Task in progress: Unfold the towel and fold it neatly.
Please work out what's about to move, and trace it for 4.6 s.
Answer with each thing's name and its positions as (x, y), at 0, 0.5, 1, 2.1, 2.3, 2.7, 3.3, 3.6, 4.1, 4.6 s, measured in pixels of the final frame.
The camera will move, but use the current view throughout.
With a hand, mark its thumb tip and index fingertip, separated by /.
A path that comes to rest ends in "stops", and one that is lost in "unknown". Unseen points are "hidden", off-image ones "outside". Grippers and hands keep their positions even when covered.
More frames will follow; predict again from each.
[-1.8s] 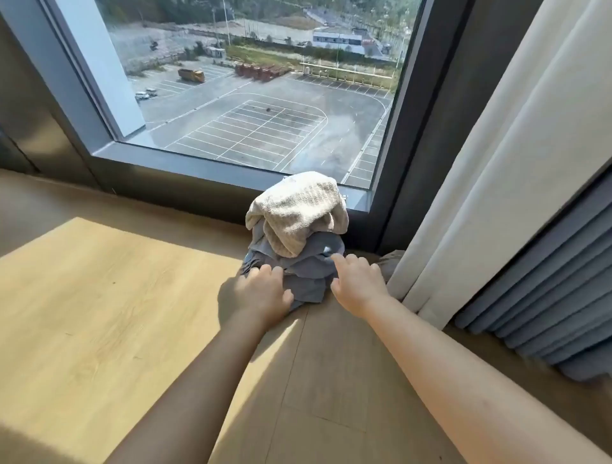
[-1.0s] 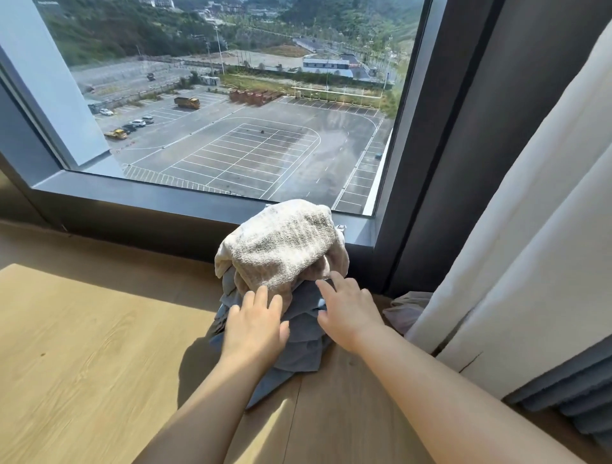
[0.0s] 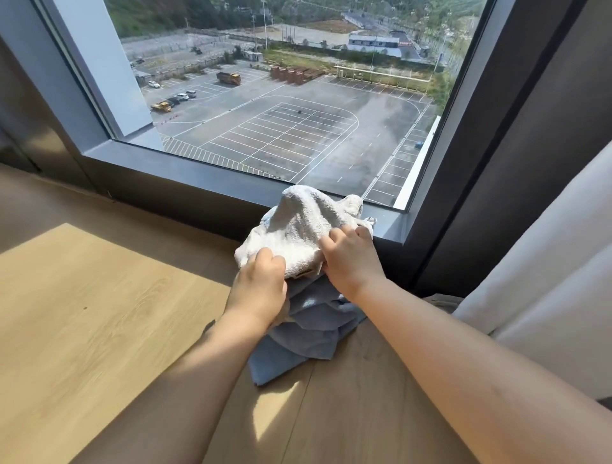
beige striped towel: (296, 232) (299, 309) (368, 454) outside outside outside outside outside outside outside
left hand: (268, 282)/(270, 273) (262, 270)/(265, 269) (316, 425)/(321, 414) outside/(420, 445) (355, 454)/(350, 440) (298, 433)/(295, 430) outside/(317, 460) outside outside outside
right hand: (329, 256)/(324, 246) (411, 268)/(396, 260) outside/(486, 452) outside outside outside outside outside outside outside

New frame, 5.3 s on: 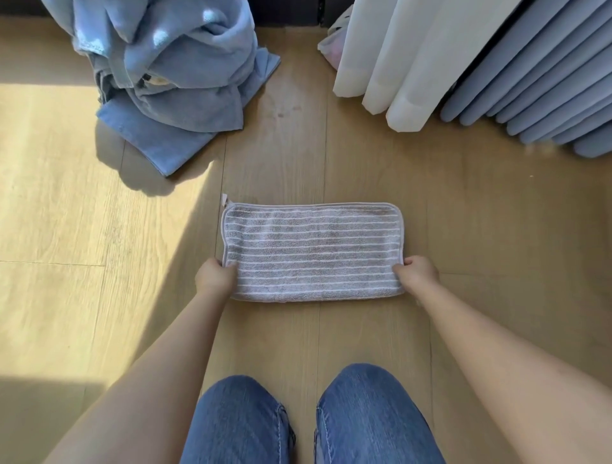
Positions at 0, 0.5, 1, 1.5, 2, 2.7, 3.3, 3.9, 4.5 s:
left hand: (231, 263)/(228, 271) (222, 272)/(225, 277) (230, 273)/(225, 266) (231, 237)/(242, 228) (229, 236)/(229, 219) (292, 249)/(277, 218) (303, 248)/(286, 225) (265, 233)/(248, 211) (265, 229)/(245, 202)
right hand: (397, 266)/(392, 274) (410, 276)/(421, 280) (398, 269)/(393, 266) (399, 222)/(393, 224) (404, 212)/(400, 214) (311, 253)/(316, 221) (303, 248)/(312, 220) (338, 221)/(352, 201) (363, 215)/(374, 189)

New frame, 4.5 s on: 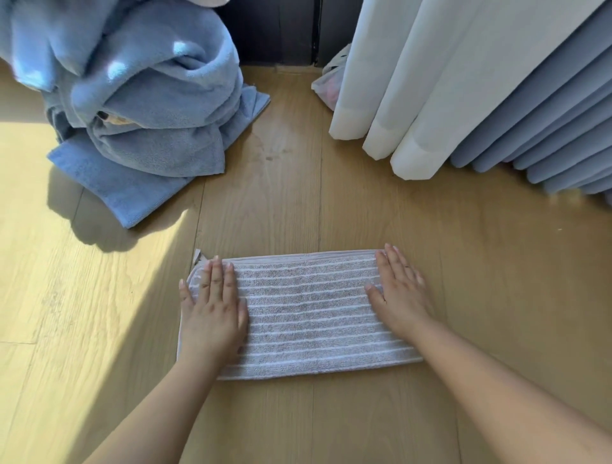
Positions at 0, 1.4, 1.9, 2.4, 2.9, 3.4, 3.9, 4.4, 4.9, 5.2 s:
beige striped towel: (306, 313) (339, 297) (309, 304) (301, 295) (301, 295) (301, 295) (302, 300) (301, 302) (299, 305) (295, 277)
left hand: (244, 297)/(222, 260) (432, 350)/(434, 362) (239, 412)/(261, 372) (265, 306)/(268, 263) (296, 297)/(262, 257) (303, 301)/(259, 258) (282, 364)/(287, 322) (264, 398)/(266, 342) (266, 407)/(268, 340) (271, 376)/(269, 333)
right hand: (367, 277)/(378, 244) (430, 216)/(423, 211) (270, 247)/(275, 225) (311, 269)/(309, 230) (296, 288)/(302, 252) (323, 285)/(346, 244) (339, 364)/(335, 315) (327, 445)/(321, 380) (317, 459)/(314, 360) (321, 386)/(324, 332)

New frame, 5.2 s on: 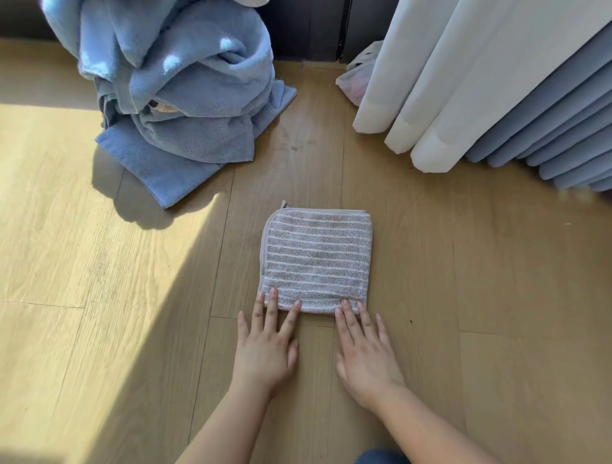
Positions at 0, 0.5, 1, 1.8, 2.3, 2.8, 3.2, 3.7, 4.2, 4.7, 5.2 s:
beige striped towel: (316, 259) (312, 196) stops
beige striped towel with hanging loop: outside outside outside outside outside (196, 35) (232, 100) (280, 156) (291, 246) (305, 279) (312, 345)
left hand: (294, 347)/(291, 310) (303, 256)/(297, 225) (300, 252)/(292, 224) outside outside outside outside (63, 67)/(77, 71) (84, 283)/(100, 255) (134, 434)/(167, 398) (209, 386)/(211, 372)
right hand: (339, 358)/(342, 311) (332, 266)/(335, 231) (334, 276)/(334, 230) outside outside outside (231, 15)/(215, 27) (262, 32)/(253, 50) (368, 243)/(372, 258) (436, 395)/(428, 382) (394, 375)/(387, 356)

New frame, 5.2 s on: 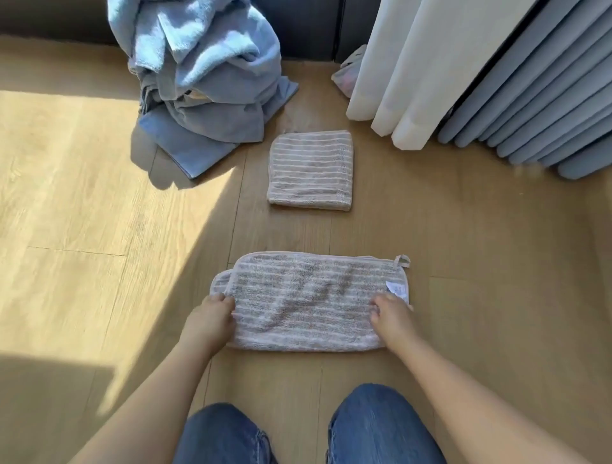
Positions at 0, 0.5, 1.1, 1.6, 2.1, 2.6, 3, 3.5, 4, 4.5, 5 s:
beige striped towel with hanging loop: (311, 301) (318, 301) (312, 296) (311, 250) (323, 221) (313, 298) (312, 289) (310, 277) stops
left hand: (229, 310)/(230, 304) (252, 264)/(243, 257) (235, 254)/(235, 257) (169, 191)/(174, 189) (144, 202)/(145, 197) (203, 310)/(205, 311) (214, 290)/(214, 293) (219, 250)/(220, 256) (225, 228)/(225, 232) (234, 269)/(232, 272) (217, 279)/(217, 285)
right hand: (374, 304)/(370, 294) (390, 273)/(403, 258) (400, 259)/(404, 270) (466, 195)/(461, 194) (520, 199)/(513, 186) (436, 314)/(432, 308) (415, 285)/(412, 280) (404, 244)/(400, 246) (396, 229)/(395, 234) (396, 259)/(397, 257) (402, 275)/(405, 273)

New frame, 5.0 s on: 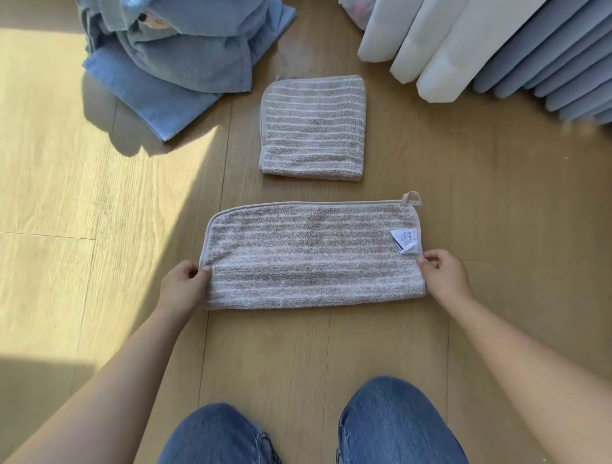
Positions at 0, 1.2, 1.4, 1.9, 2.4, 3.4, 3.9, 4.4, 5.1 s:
beige striped towel with hanging loop: (314, 255) (310, 256) (310, 256) (308, 257) (313, 259) (307, 266) (302, 265) (303, 258) (303, 258)
left hand: (204, 266)/(205, 272) (239, 239)/(217, 209) (237, 237)/(218, 207) (411, 289)/(417, 283) (424, 303)/(421, 302) (266, 332)/(276, 317) (268, 322)/(254, 318) (305, 271)/(282, 238) (297, 267)/(264, 229)
right hand: (419, 257)/(422, 254) (371, 233)/(392, 205) (370, 232)/(389, 203) (407, 232)/(409, 234) (399, 228)/(404, 223) (282, 223)/(287, 227) (300, 227)/(296, 232) (301, 258)/(300, 225) (321, 246)/(329, 205)

